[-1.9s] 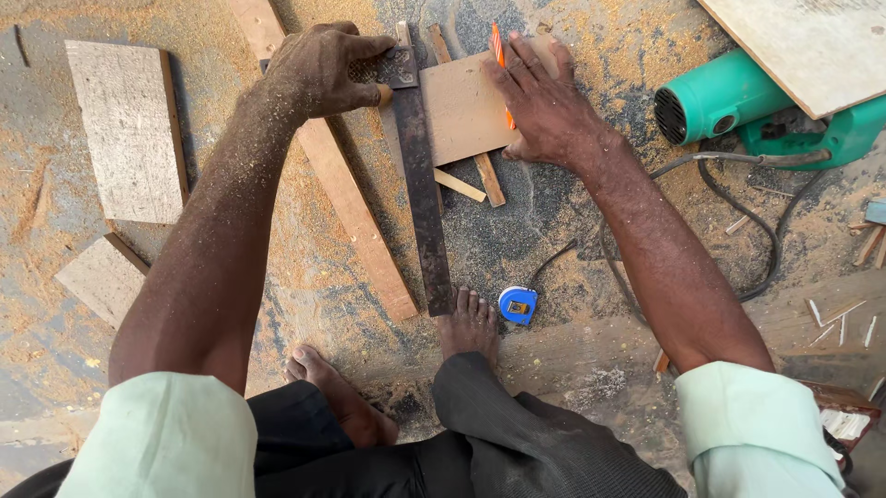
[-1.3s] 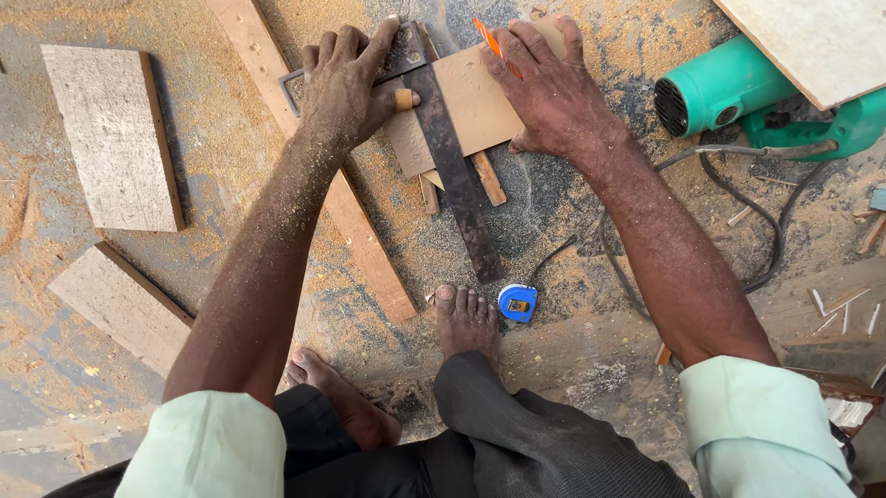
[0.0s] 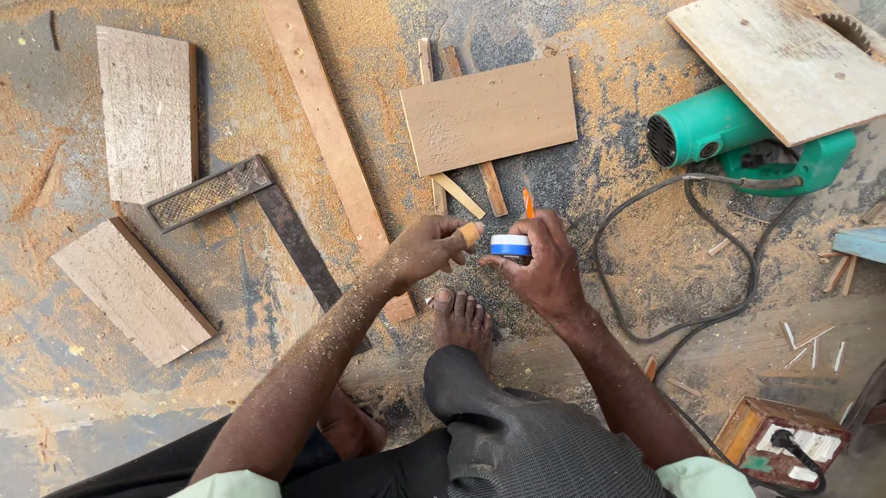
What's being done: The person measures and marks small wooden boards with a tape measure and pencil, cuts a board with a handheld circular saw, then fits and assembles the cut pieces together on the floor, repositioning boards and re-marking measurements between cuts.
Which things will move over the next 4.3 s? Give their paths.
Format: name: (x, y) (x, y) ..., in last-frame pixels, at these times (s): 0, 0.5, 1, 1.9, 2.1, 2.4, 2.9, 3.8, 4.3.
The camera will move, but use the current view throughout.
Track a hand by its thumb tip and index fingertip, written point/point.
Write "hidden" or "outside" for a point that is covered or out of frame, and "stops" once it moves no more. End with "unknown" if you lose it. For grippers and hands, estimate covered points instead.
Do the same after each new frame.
orange pencil: (529, 208) (483, 339) (528, 160) (477, 122) (460, 132) (446, 135) (446, 137) (473, 139) (474, 307)
blue tape measure: (509, 246) (478, 342) (526, 180) (494, 141) (491, 136) (517, 120) (523, 117) (486, 125) (481, 344)
left hand: (472, 233)/(464, 249) (450, 367)/(452, 350) (369, 207)/(367, 212) (488, 219)/(461, 158) (478, 216)/(457, 161) (476, 205)/(458, 162) (487, 201)/(467, 167) (448, 176)/(432, 126) (303, 221)/(243, 195)
right hand: (486, 262)/(513, 231) (451, 399)/(456, 366) (485, 202)/(508, 185) (467, 146)/(485, 82) (440, 137)/(422, 110) (415, 138)/(418, 130) (420, 147)/(419, 138) (460, 149)/(453, 114) (441, 313)/(468, 284)

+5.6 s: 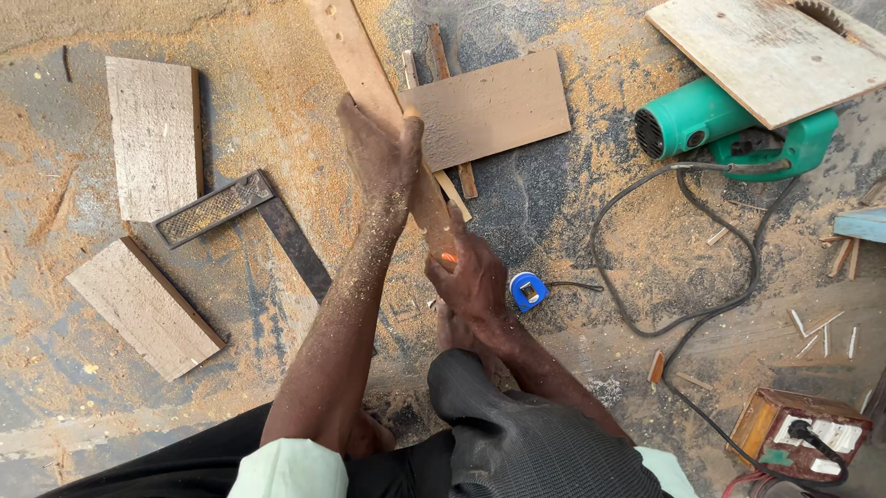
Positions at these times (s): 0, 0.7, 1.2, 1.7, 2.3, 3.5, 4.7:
orange pencil: (448, 257) (460, 236) (459, 237) (455, 238) (565, 369) stops
long wooden plank: (374, 97) (421, 69) (423, 61) (417, 61) (416, 98) (398, 87) (404, 88)
green circular saw: (745, 111) (745, 111) (745, 111) (745, 111) (745, 111) (549, 181) (538, 171)
left hand: (415, 118)/(353, 96) (429, 92)/(412, 56) (430, 91)/(415, 56) (422, 86)/(407, 51) (410, 99)/(394, 54) (384, 91)/(367, 42) (393, 101)/(377, 53)
right hand: (426, 262)/(455, 204) (438, 212)/(475, 168) (443, 212)/(478, 171) (436, 211)/(472, 170) (644, 283)/(654, 280) (534, 216)/(563, 155) (523, 218)/(556, 157)

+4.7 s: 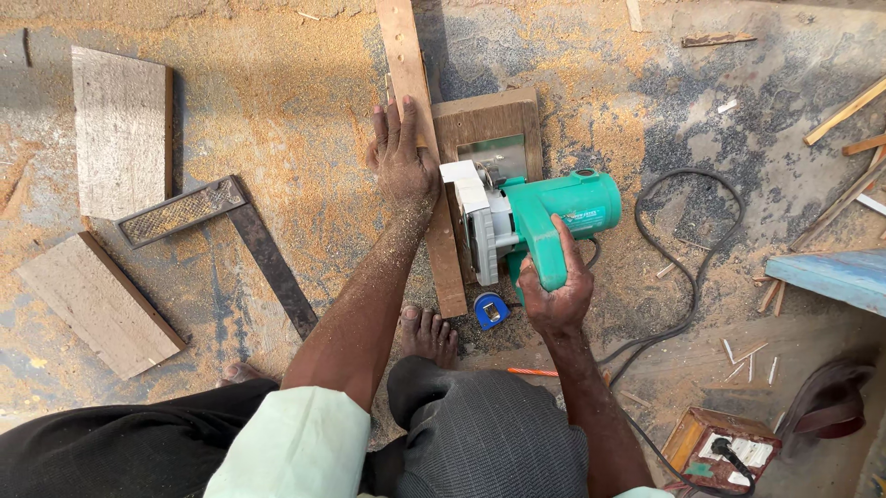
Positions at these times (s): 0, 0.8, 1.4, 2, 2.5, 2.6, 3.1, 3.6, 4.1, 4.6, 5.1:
small square plywood piece: hidden hidden hidden (404, 177) (388, 225) (390, 253) (297, 272) (94, 342) outside outside outside
long wooden plank: (418, 118) (413, 105) (407, 106) (302, 145) stops
green circular saw: (536, 216) (523, 117) (607, 90) (686, 163) (697, 150) stops
left hand: (414, 141)/(405, 98) (422, 126)/(397, 84) (426, 150)/(382, 100) (380, 175)/(362, 168) (347, 231)/(348, 228) (345, 253)/(349, 246) (230, 264)/(270, 239) (55, 370)/(7, 309) outside outside outside
right hand: (525, 265)/(556, 217) (507, 149)/(537, 95) (681, 113)/(677, 90) (736, 207)/(690, 198) (592, 314)/(597, 292) (459, 320)/(494, 260) (330, 307)/(359, 262) (118, 391)/(154, 322) outside outside outside

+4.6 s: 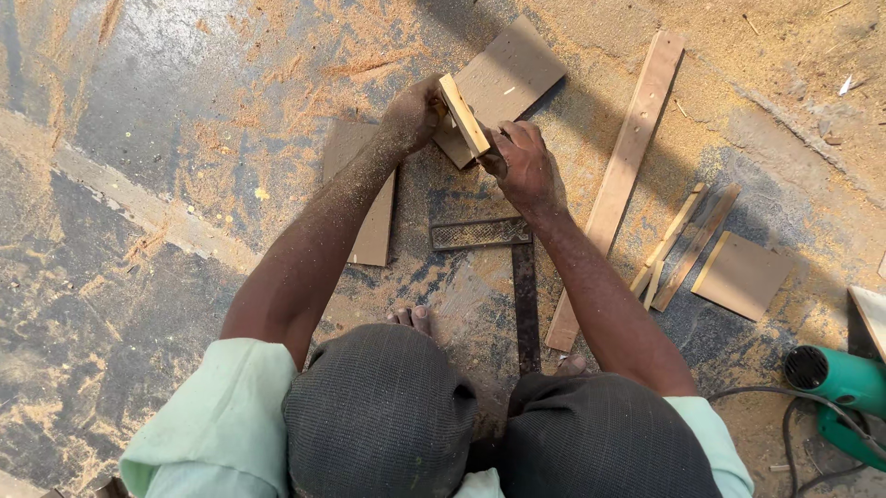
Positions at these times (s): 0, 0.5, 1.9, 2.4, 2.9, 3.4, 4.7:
small square plywood piece: (464, 118) (470, 91) (504, 93) (524, 81) (500, 99) (495, 97) (524, 85)
left hand: (441, 99)/(457, 81) (441, 75)/(452, 73) (487, 105)/(486, 108) (493, 114)/(493, 87) (459, 115)/(476, 67) (467, 104)/(475, 75) (529, 61)/(482, 62)
right hand: (477, 150)/(485, 122) (477, 135)/(482, 120) (540, 117)/(532, 113) (526, 138)/(540, 118) (507, 142)/(521, 115) (508, 137)/(515, 125) (557, 112)/(555, 104)

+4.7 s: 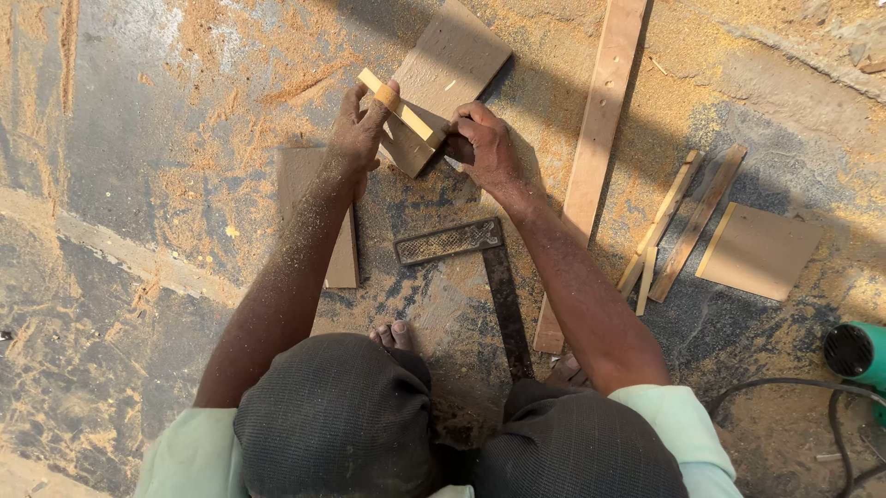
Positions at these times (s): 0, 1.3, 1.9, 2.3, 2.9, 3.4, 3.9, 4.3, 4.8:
blue tape measure: hidden (652, 463) (652, 463) (652, 463) (652, 463) (633, 483) (668, 477) stops
tan plywood board: (759, 252) (759, 252) (759, 252) (759, 252) (759, 252) (759, 252) (764, 295) (729, 289) (704, 270)
small square plywood piece: (397, 113) (400, 160) (428, 168) (482, 246) (496, 209) stops
pale wooden strip: (659, 223) (659, 223) (659, 223) (659, 223) (659, 223) (659, 223) (666, 261) (667, 261) (652, 264)
short pale wooden stick: (647, 279) (647, 279) (647, 279) (647, 279) (647, 279) (647, 279) (648, 340) (628, 335) (635, 330)
left hand: (387, 90)/(362, 88) (481, 336)/(495, 317) (410, 234)/(360, 134) (420, 369)/(443, 251) (426, 293)/(434, 262) (614, 351)/(629, 338) (705, 339)/(703, 301) (681, 321)/(689, 284) (654, 306)/(660, 268)
right hand: (447, 133)/(445, 123) (553, 393)/(546, 382) (577, 403)/(574, 380) (518, 346)/(541, 290) (608, 390)/(628, 367) (613, 496)/(656, 471) (778, 336)/outside (731, 355)/(807, 290) (695, 331)/(737, 256)

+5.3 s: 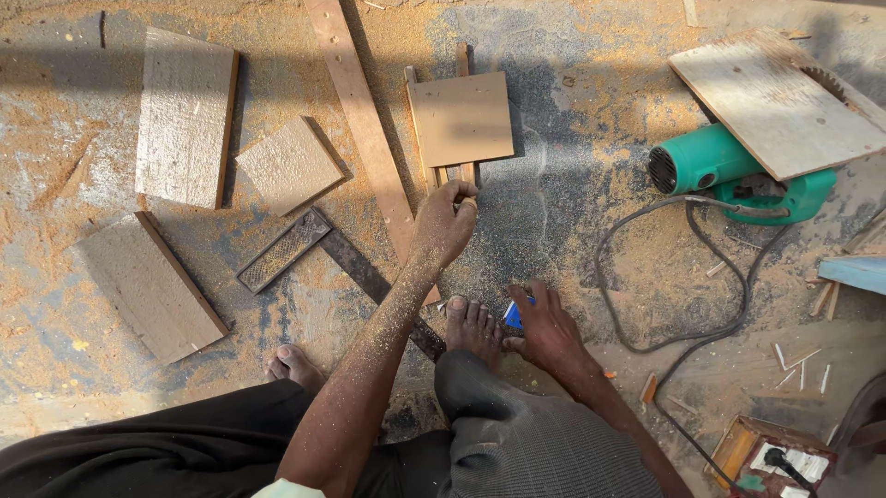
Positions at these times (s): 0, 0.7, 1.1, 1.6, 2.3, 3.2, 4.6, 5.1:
orange pencil: (608, 375) (608, 375) (608, 375) (608, 375) (608, 375) (573, 337) (500, 142) (501, 142)
blue tape measure: (518, 313) (551, 184) (521, 143) (520, 146) (518, 145) (523, 139) hidden hidden
short pale wooden stick: (444, 177) (457, 215) (457, 215) hidden hidden hidden hidden hidden
left hand: (468, 201)/(469, 193) (459, 180)/(457, 192) (420, 155)/(420, 164) (463, 182)/(440, 143) (503, 210)/(484, 148) (501, 207)/(486, 143) (498, 201)/(483, 140) (495, 203)/(484, 141)
right hand: (506, 343)/(514, 285) (526, 180)/(528, 178) (500, 144)/(505, 134) (501, 150)/(504, 138) (525, 143)/(540, 132) (584, 350)/(587, 351) (493, 148)/(487, 137) (492, 148)/(487, 134)

